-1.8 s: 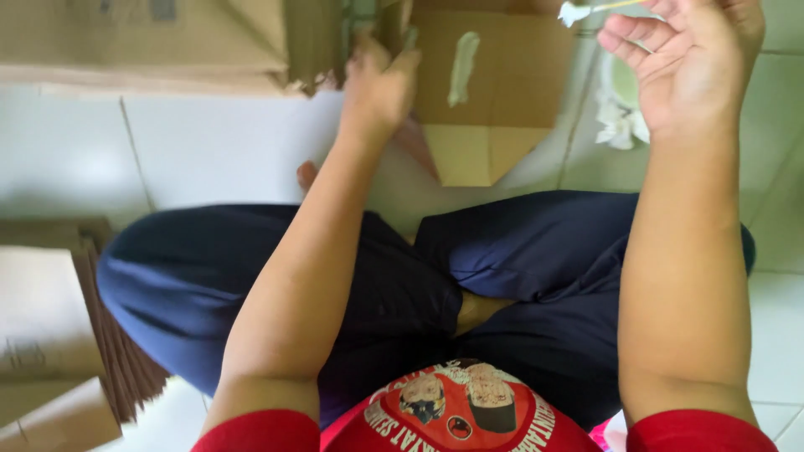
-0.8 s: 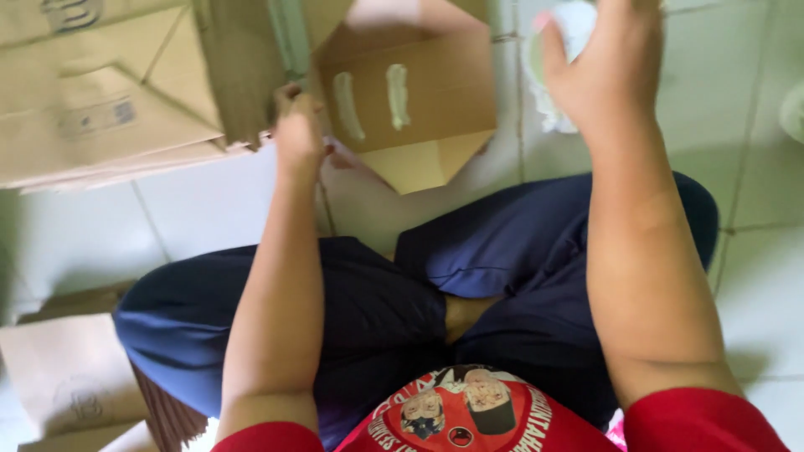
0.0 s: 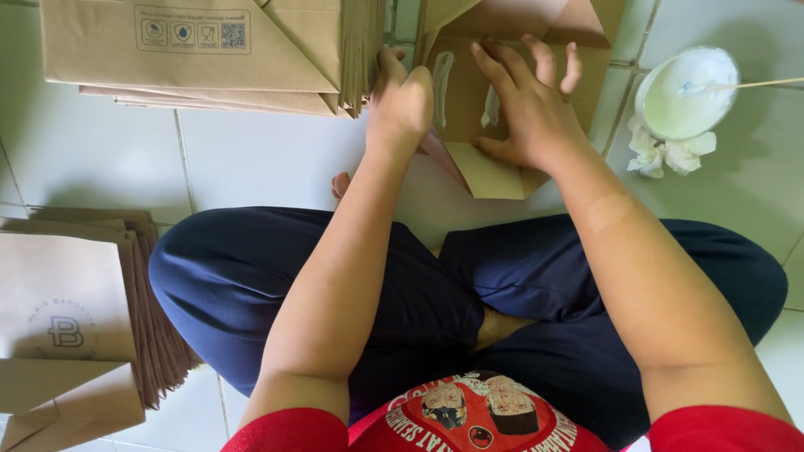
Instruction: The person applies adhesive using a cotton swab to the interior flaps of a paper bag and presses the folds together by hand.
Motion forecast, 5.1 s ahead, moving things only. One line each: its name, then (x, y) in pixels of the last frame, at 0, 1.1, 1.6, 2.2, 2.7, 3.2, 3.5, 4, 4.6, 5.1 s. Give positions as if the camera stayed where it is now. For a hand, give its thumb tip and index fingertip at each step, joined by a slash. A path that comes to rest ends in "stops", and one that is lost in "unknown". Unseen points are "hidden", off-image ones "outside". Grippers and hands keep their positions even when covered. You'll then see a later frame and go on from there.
brown paper bag with unfolded bottom flaps: (502, 69) (513, 61) (511, 62) (513, 72) (527, 69) (522, 65) (528, 64) (529, 67) (543, 68) (539, 71)
cotton swab glue stick: (747, 85) (747, 85) (747, 85) (747, 85) (747, 85) (747, 85) (747, 85) (751, 83) (732, 85) (704, 89)
left hand: (417, 77)/(405, 55) (463, 79)/(458, 27) (467, 107)/(461, 52) (474, 85)/(471, 31) (481, 83)/(475, 33) (542, 128)/(550, 83) (615, 156)/(616, 113) (608, 141)/(609, 110) (604, 147)/(617, 112) (602, 150)/(612, 119)
right hand: (479, 148)/(478, 46) (557, 65)/(553, 12) (553, 63)/(548, 9) (554, 75)/(554, 16) (560, 93)/(619, 11) (622, 87)/(626, 57) (650, 85)/(645, 68) (789, 91)/(798, 85) (781, 62)/(774, 71) (750, 69)/(746, 73)

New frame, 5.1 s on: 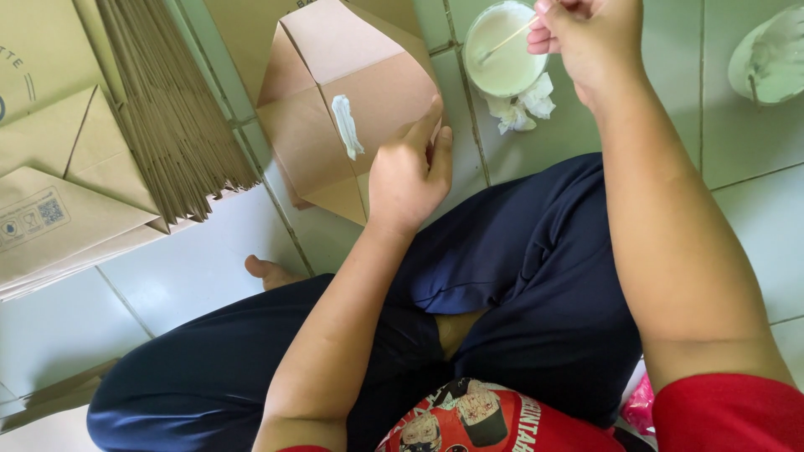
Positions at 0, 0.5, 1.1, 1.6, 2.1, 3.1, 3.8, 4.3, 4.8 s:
brown paper bag with unfolded bottom flaps: (349, 95) (346, 103) (343, 105) (344, 103) (373, 97) (380, 94) stops
cotton swab glue stick: (513, 36) (537, 37) (543, 43) (564, 3) (417, 82) (429, 99) (422, 75) (422, 110) (424, 84)
left hand: (441, 135)/(440, 103) (439, 140)/(439, 105) (439, 143)/(437, 105) (461, 145)/(445, 95) (496, 151)/(477, 96) (494, 159)/(501, 113) (493, 162)/(503, 109) (494, 162)/(497, 117) (494, 164)/(505, 114)
right hand: (541, 1)/(539, 6) (570, 12)/(565, 15) (574, 22)/(567, 19) outside (452, 58)/(447, 53) (454, 73)/(446, 71) (449, 48)/(444, 48) (444, 86)/(440, 89) (452, 62)/(446, 68)

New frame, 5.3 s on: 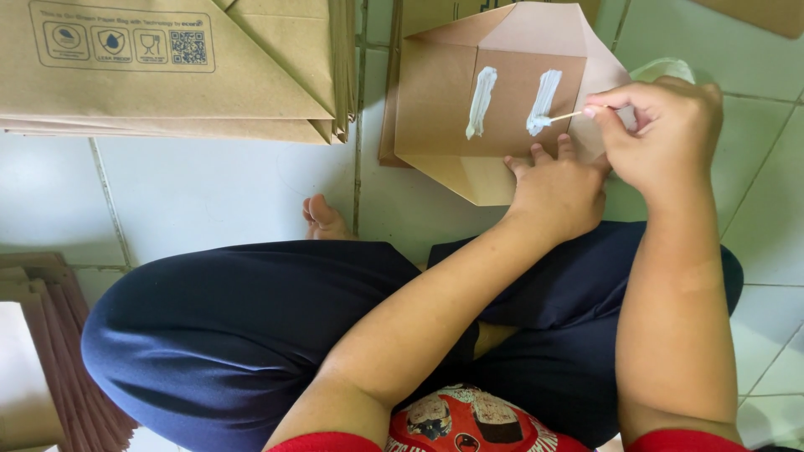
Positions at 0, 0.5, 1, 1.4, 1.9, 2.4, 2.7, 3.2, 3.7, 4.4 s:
brown paper bag with unfolded bottom flaps: (509, 78) (508, 79) (507, 78) (508, 80) (507, 79) (510, 76) (514, 70) (530, 60) (469, 54) (465, 51)
cotton swab glue stick: (564, 117) (579, 85) (550, 130) (581, 81) (557, 121) (601, 99) (785, 54) hidden hidden hidden
left hand: (595, 188)/(612, 150) (594, 189)/(618, 148) (590, 190)/(591, 136) (592, 188)/(619, 143) (588, 191)/(611, 153) (591, 187)/(633, 129) (587, 178)/(633, 116) (556, 109)/(561, 84) (468, 150)/(492, 112) (458, 114)/(484, 78)
right hand: (594, 100)/(592, 103) (610, 82)/(603, 87) (574, 113)/(572, 113) (610, 77)/(608, 83) (584, 104)/(583, 101) (654, 77)/(659, 71) outside unknown

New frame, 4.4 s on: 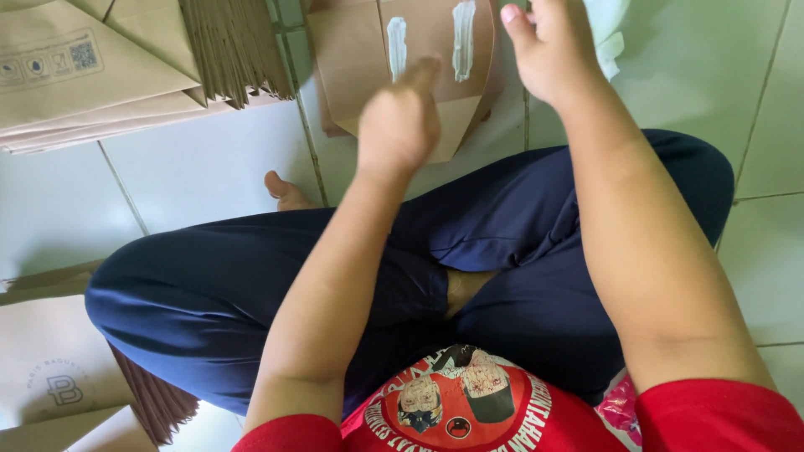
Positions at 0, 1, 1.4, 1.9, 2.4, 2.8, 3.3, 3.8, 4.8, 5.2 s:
brown paper bag with unfolded bottom flaps: (402, 38) (412, 25) (414, 22) (377, 13) (356, 138) (382, 70) (409, 37) (413, 34) (422, 26) (426, 25)
cotton swab glue stick: hidden (620, 17) (620, 17) (620, 17) (620, 17) (620, 17) (620, 17) (617, 23) (613, 34) (606, 42)
left hand: (411, 99)/(430, 59) (390, 56)/(376, 0) (392, 75)/(371, 19) (375, 152)/(377, 131) (311, 117)/(317, 96) (363, 149)/(356, 131) (387, 113)/(359, 45) (385, 105)/(356, 34) (395, 111)/(363, 39) (396, 112)/(366, 40)
right hand: (508, 3)/outside (416, 61)/outside (432, 66)/outside (428, 141)/(441, 108) (494, 96)/(526, 40) (467, 85)/(448, 74) (361, 58)/(341, 30) (511, 1)/outside (661, 10)/(648, 32) (652, 14)/(639, 39)

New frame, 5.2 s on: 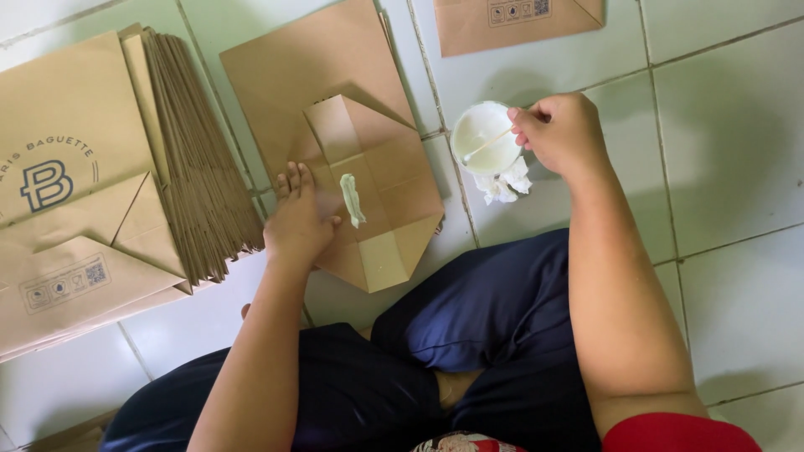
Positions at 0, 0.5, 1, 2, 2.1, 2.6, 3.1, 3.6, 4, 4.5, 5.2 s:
brown paper bag with unfolded bottom flaps: (349, 148) (349, 147) (348, 151) (385, 139) (384, 138) (381, 139) (375, 144) stops
cotton swab glue stick: (490, 142) (494, 143) (494, 136) (334, 146) (339, 150) (340, 146) (333, 140) (326, 156) (333, 126) (334, 126) (350, 125)
left hand: (337, 220)/(302, 168) (336, 221)/(300, 169) (332, 220)/(298, 168) (401, 211)/(349, 186) (401, 210)/(352, 185) (395, 209)/(352, 187) (385, 214)/(348, 189) (391, 211)/(350, 190) (382, 221)/(348, 188) (383, 226)/(353, 189) (379, 229)/(357, 192)
right hand: (520, 116)/(518, 134) (523, 115)/(521, 140) (526, 103)/(532, 138) (382, 136)/(372, 143) (383, 137)/(376, 144) (378, 141)/(374, 142) (373, 137)/(368, 141) (364, 150)/(359, 151) (376, 124)/(370, 128) (385, 125)/(378, 127) (389, 126)/(381, 127)

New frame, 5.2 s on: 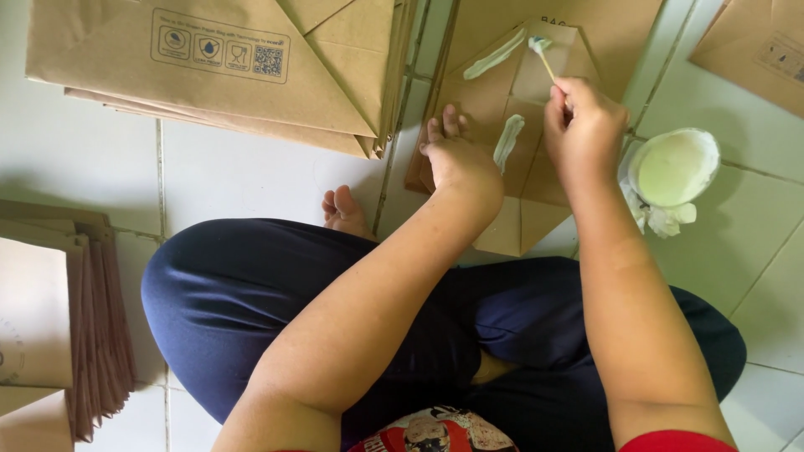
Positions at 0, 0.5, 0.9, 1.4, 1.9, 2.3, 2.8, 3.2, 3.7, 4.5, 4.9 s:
brown paper bag with unfolded bottom flaps: (530, 100) (533, 103) (526, 102) (524, 99) (528, 99) (539, 96) (543, 103) (552, 103) (540, 107) (533, 105) (531, 104)
cotton swab glue stick: (548, 65) (585, 38) (545, 34) (576, 44) (612, 39) (726, 152) (724, 167) (698, 179) (686, 115) (607, 57) (605, 74)
left hand: (475, 182)/(469, 132) (475, 183)/(467, 133) (474, 184)/(466, 134) (469, 182)/(463, 130) (479, 167)/(461, 118) (472, 165)/(467, 118) (467, 165)/(463, 113) (474, 166)/(469, 113) (471, 179)/(478, 140) (486, 174)/(468, 130) (485, 172)/(468, 129)
right hand: (564, 90)/(557, 86) (645, 45)/(647, 59) (583, 34)/(593, 61) (618, 39)/(627, 71) (673, 42)/(649, 44) (766, 168)/(757, 163) (765, 184)/(747, 177) (746, 190)/(720, 199) (731, 131)/(715, 139) (641, 71)/(630, 82) (643, 91)/(632, 100)

